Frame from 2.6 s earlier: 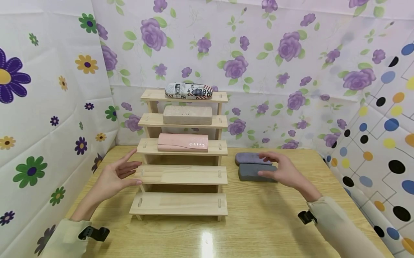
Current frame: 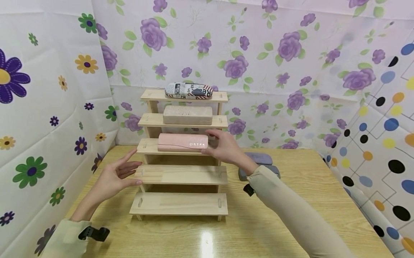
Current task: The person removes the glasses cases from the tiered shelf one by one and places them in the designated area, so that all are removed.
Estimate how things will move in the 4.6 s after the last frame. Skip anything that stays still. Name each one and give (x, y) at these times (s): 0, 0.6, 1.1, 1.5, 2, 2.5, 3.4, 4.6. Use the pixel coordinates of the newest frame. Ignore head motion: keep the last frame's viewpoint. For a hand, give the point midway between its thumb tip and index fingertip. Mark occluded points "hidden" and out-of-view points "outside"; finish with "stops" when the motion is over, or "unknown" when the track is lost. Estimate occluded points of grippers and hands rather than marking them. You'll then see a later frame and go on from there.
pink glasses case: (183, 143) (184, 143) (186, 143) (187, 144) (187, 145) (189, 145) (203, 145) (229, 150)
right hand: (200, 141) (200, 142) (200, 143) (197, 143) (198, 144) (199, 144) (214, 143) (239, 149)

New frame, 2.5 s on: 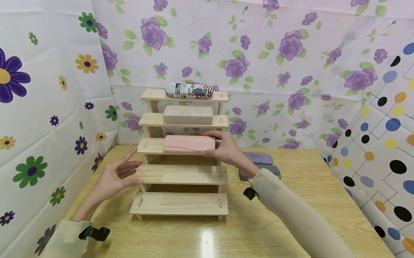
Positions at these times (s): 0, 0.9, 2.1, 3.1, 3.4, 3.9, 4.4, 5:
pink glasses case: (190, 145) (204, 145) (229, 150) (265, 166) (270, 171) (272, 181) (268, 188) (266, 189)
right hand: (199, 144) (214, 142) (240, 148) (274, 164) (279, 169) (280, 178) (276, 184) (272, 184)

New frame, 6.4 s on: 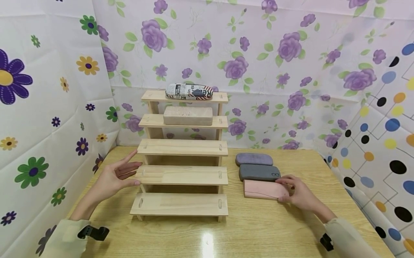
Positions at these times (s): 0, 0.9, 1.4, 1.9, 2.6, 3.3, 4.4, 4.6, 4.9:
right hand: (272, 188) (274, 187) (274, 187) (275, 185) (264, 171) (242, 152) (212, 121) (210, 117) (206, 115)

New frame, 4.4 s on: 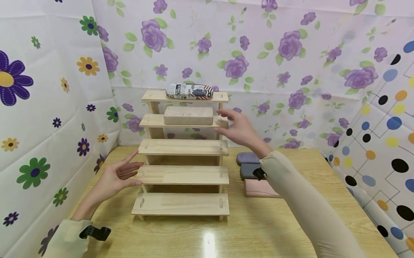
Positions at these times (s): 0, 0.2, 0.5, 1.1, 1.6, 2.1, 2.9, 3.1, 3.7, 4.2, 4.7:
beige rectangular glasses case: (189, 115) (189, 115) (189, 115) (189, 117) (190, 117) (196, 118) (197, 118) (196, 118) (197, 119) (204, 122) (211, 127)
right hand: (212, 120) (210, 117) (206, 115) (206, 116) (202, 115) (208, 117) (204, 117) (204, 117) (206, 118) (212, 121) (220, 126)

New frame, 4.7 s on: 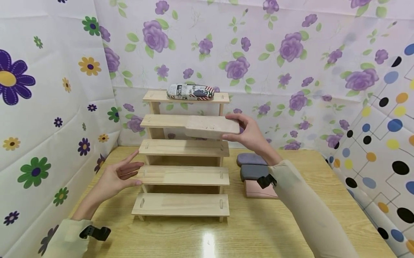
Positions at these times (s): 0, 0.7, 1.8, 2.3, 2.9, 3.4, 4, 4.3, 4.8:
beige rectangular glasses case: (212, 128) (226, 137) (257, 152) (270, 162) (276, 179) (276, 193) (275, 204) stops
right hand: (221, 126) (235, 136) (266, 152) (278, 161) (283, 177) (283, 189) (281, 198) (280, 199) (278, 200)

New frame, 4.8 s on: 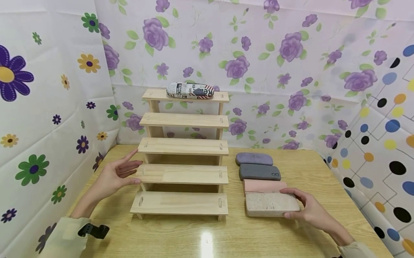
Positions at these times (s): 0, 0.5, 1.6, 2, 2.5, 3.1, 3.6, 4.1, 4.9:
right hand: (277, 199) (276, 202) (277, 204) (278, 203) (278, 203) (258, 172) (235, 142) (221, 109) (199, 91)

